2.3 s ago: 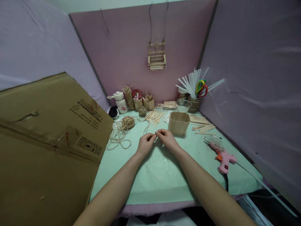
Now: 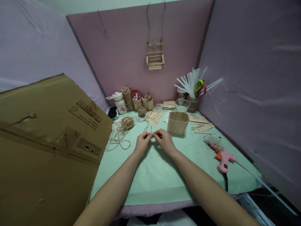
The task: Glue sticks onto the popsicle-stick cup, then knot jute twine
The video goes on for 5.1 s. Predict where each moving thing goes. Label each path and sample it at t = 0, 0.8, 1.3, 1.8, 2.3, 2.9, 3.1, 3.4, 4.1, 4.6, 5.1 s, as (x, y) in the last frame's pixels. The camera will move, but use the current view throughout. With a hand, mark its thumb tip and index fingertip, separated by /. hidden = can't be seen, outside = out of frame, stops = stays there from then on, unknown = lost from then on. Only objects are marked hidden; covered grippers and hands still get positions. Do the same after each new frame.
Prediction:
strand of jute twine: (153, 134) (154, 134) (154, 136) (159, 136) (155, 134) (154, 136) (153, 136) (153, 136) (156, 137) (161, 137) (162, 137)
left hand: (153, 134)/(153, 136) (154, 136)/(154, 135) (154, 137)/(154, 138) (160, 141)/(158, 143) (154, 136)/(154, 136) (152, 136)/(153, 138) (153, 136)/(153, 137) (152, 135)/(153, 136) (156, 137)/(157, 138) (160, 141)/(162, 144) (161, 141)/(162, 143)
right hand: (154, 134)/(154, 136) (154, 134)/(154, 136) (154, 135)/(155, 136) (161, 129)/(163, 133) (157, 135)/(155, 132) (154, 135)/(157, 139) (154, 135)/(158, 140) (153, 134)/(157, 139) (155, 130)/(155, 135) (160, 127)/(161, 133) (160, 127)/(162, 132)

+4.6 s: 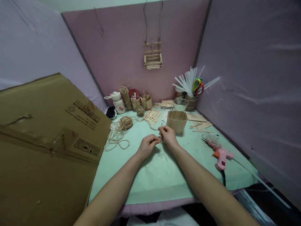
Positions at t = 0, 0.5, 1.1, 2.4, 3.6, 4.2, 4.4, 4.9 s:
strand of jute twine: (159, 136) (161, 136) (154, 130) (153, 133) stops
left hand: (159, 140)/(161, 143) (160, 140)/(161, 142) (150, 133)/(151, 132) (154, 134)/(154, 134) (153, 135)/(153, 134) (154, 136)/(155, 137) (154, 135)/(155, 137) (152, 134)/(152, 135)
right hand: (158, 127)/(160, 132) (159, 126)/(161, 131) (157, 129)/(161, 130) (154, 133)/(153, 135) (153, 132)/(154, 134) (154, 132)/(154, 134) (154, 132)/(155, 133) (154, 132)/(155, 131)

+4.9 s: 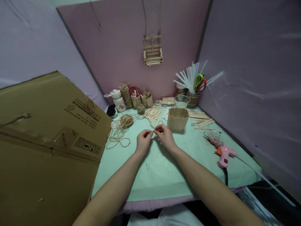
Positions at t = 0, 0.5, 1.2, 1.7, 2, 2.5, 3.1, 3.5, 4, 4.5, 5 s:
left hand: (153, 132)/(153, 133) (154, 132)/(153, 133) (153, 132)/(154, 132) (152, 132)/(151, 134) (154, 131)/(153, 132) (152, 131)/(151, 134) (153, 135)/(155, 135) (155, 135)/(155, 137) (157, 135)/(157, 138) (155, 133)/(155, 133) (153, 131)/(153, 133)
right hand: (155, 130)/(156, 129) (154, 131)/(156, 129) (154, 130)/(154, 132) (153, 131)/(153, 134) (154, 131)/(154, 132) (153, 131)/(152, 133) (154, 131)/(155, 133) (157, 129)/(158, 131) (159, 126)/(160, 128) (155, 126)/(156, 130) (153, 130)/(155, 132)

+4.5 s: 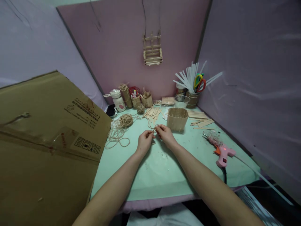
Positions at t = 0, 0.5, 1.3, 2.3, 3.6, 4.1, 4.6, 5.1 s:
right hand: (155, 126)/(156, 130) (153, 130)/(154, 132) (156, 126)/(158, 130) (153, 132)/(151, 131) stops

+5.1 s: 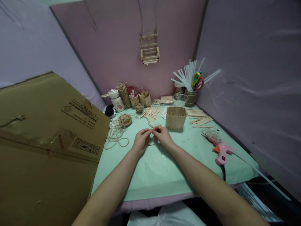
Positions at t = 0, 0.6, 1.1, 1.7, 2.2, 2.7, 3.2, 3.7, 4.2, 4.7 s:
strand of jute twine: (152, 130) (152, 129) (150, 130) (153, 131) (158, 133) (154, 131) (155, 131) (154, 130) (154, 130) (155, 131)
left hand: (152, 131)/(151, 131) (152, 131)/(151, 131) (150, 132)/(149, 133) (153, 134)/(154, 134) (158, 137)/(158, 140) (154, 133)/(155, 135) (155, 134)/(154, 138) (154, 132)/(155, 136) (153, 131)/(154, 133) (155, 135)/(157, 136)
right hand: (151, 131)/(152, 132) (153, 130)/(152, 131) (151, 132)/(150, 134) (153, 129)/(153, 131) (158, 125)/(159, 127) (154, 128)/(155, 128) (154, 128)/(156, 131) (153, 127)/(156, 130) (154, 124)/(154, 132) (155, 125)/(156, 129)

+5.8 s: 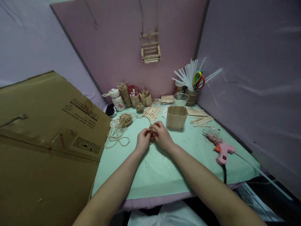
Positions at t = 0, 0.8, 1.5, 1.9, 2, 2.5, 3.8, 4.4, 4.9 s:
left hand: (153, 131)/(152, 132) (154, 133)/(156, 134) (152, 130)/(152, 133) (153, 130)/(152, 131) (153, 130)/(152, 131) (153, 130)/(151, 131) (152, 130)/(149, 126) stops

